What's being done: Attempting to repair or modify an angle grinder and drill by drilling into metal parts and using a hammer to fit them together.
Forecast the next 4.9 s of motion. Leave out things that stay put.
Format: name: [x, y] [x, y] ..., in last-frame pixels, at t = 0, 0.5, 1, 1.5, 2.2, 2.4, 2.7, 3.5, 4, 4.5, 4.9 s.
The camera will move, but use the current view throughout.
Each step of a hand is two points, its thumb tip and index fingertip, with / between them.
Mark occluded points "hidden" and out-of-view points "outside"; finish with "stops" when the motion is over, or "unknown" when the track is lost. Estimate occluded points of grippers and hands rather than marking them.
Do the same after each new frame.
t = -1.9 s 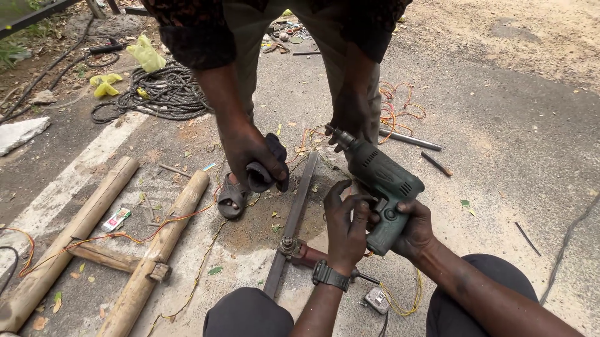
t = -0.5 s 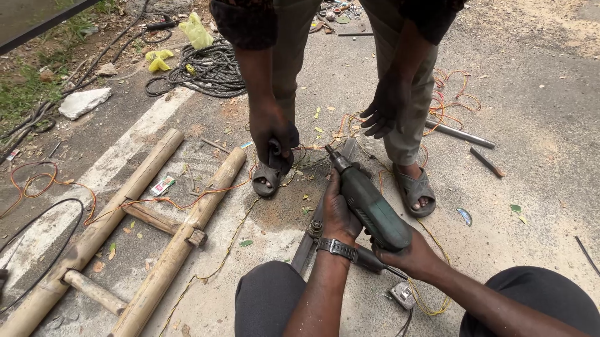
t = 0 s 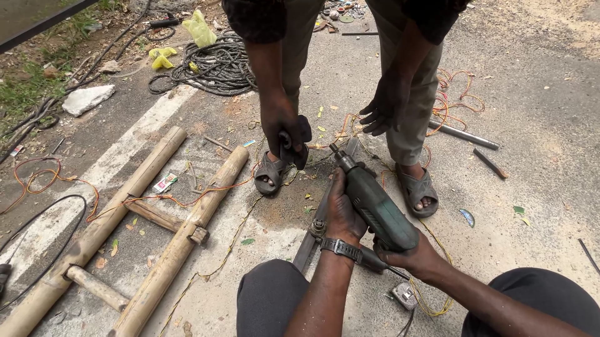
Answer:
green electric drill: [377, 206] [377, 204] [375, 206] [373, 206] [376, 207] [375, 206] [377, 207] [393, 209] [404, 216] [416, 224] [416, 223]
left hand: [336, 169]/[358, 166] [333, 168]/[357, 165] [335, 169]/[354, 166] [335, 169]/[354, 168] [335, 174]/[359, 169] [339, 177]/[360, 168] [339, 182]/[360, 170] [385, 184]/[370, 170] [396, 186]/[379, 169] [411, 192]/[405, 181] [411, 191]/[403, 179]
right hand: [381, 260]/[379, 235] [383, 263]/[379, 234] [379, 261]/[380, 235] [380, 261]/[380, 236] [383, 259]/[382, 234] [385, 259]/[383, 231] [387, 259]/[385, 230] [392, 253]/[394, 224] [399, 255]/[403, 230] [408, 264]/[414, 236] [407, 264]/[413, 239]

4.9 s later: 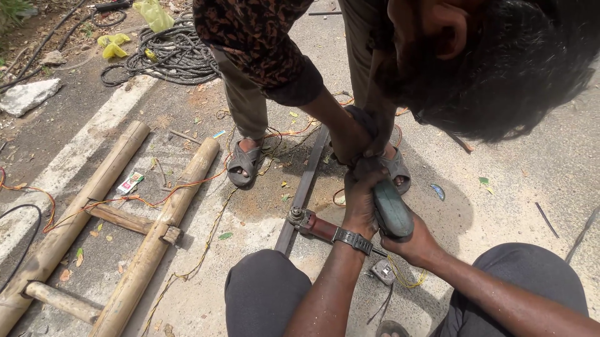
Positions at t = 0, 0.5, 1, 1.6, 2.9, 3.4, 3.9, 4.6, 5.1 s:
right hand: [383, 242]/[387, 218] [385, 241]/[389, 211] [389, 240]/[391, 201] [387, 238]/[389, 203] [370, 241]/[383, 196] [370, 241]/[382, 197] [371, 241]/[383, 199] [375, 240]/[383, 206] [380, 244]/[385, 213]

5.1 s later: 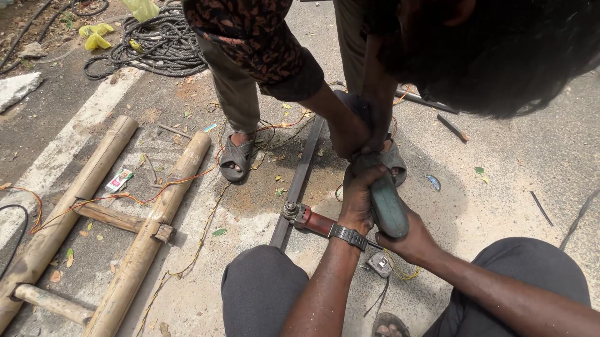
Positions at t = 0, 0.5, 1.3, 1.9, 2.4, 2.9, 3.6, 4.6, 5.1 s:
left hand: [382, 170]/[376, 155] [377, 170]/[379, 159] [376, 170]/[392, 163] [374, 171]/[394, 169] [375, 172]/[394, 170] [378, 174]/[394, 172] [378, 174]/[397, 173] [372, 174]/[393, 171] [369, 166]/[381, 161]
right hand: [378, 238]/[383, 207] [384, 237]/[391, 202] [385, 238]/[395, 198] [385, 238]/[396, 199] [386, 238]/[397, 203] [388, 238]/[399, 203] [387, 238]/[400, 202] [385, 241]/[400, 205] [381, 237]/[390, 198]

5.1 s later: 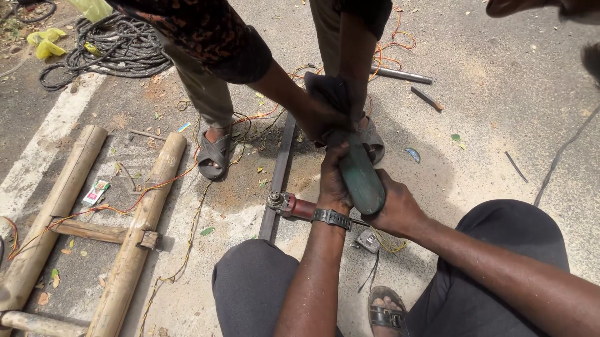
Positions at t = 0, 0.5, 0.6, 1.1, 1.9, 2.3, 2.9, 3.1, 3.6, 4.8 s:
green electric drill: [360, 175] [334, 185] [329, 192] [327, 199] [316, 185] [306, 182] [290, 177] [271, 171] [274, 171] [288, 172]
left hand: [344, 146]/[356, 139] [298, 145]/[313, 137] [297, 147]/[304, 140] [302, 154]/[304, 155] [254, 162]/[282, 144] [242, 206]/[237, 214] [294, 214]/[281, 227] [291, 214]/[279, 226] [293, 214]/[279, 226] [278, 211]/[265, 222]
right hand: [364, 215]/[370, 176] [338, 228]/[341, 184] [338, 232]/[337, 188] [341, 236]/[335, 191] [334, 216]/[329, 178] [320, 194]/[327, 181] [300, 183]/[304, 169] [284, 176]/[280, 153] [288, 175]/[285, 162] [304, 176]/[293, 158]

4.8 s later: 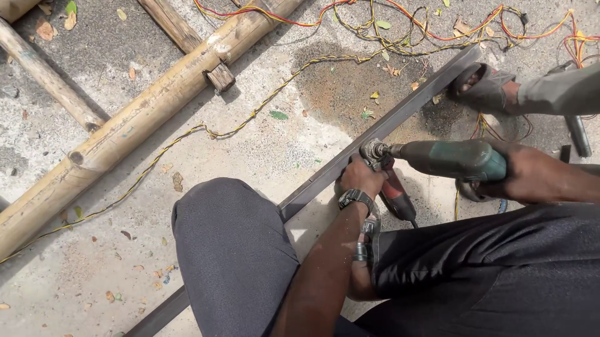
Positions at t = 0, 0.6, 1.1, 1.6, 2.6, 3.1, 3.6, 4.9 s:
green electric drill: [452, 160] [452, 163] [453, 164] [456, 164] [468, 170] [475, 177] [469, 174] [465, 152]
left hand: [389, 174]/[361, 164] [382, 168]/[365, 156] [380, 166]/[358, 155] [382, 167]/[359, 155] [384, 167]/[361, 151] [387, 165]/[382, 139] [381, 164]/[384, 143] [382, 160]/[384, 138]
right hand: [473, 192]/[471, 149] [477, 196]/[470, 153] [480, 196]/[470, 145] [488, 196]/[470, 145] [491, 207]/[493, 176] [497, 213]/[496, 194] [495, 213]/[496, 186] [483, 186]/[486, 160]

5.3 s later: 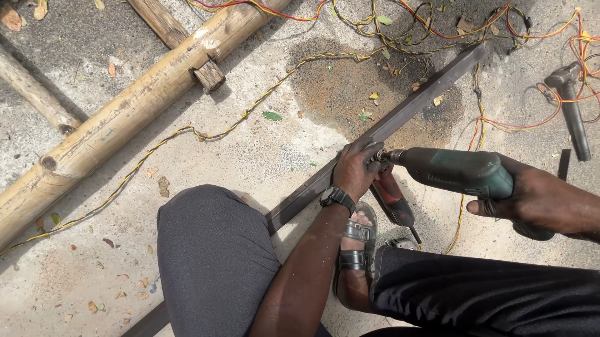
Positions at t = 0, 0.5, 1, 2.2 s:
right hand: [467, 208]/[475, 170] [484, 212]/[489, 187] [480, 210]/[487, 189] [481, 211]/[489, 193]

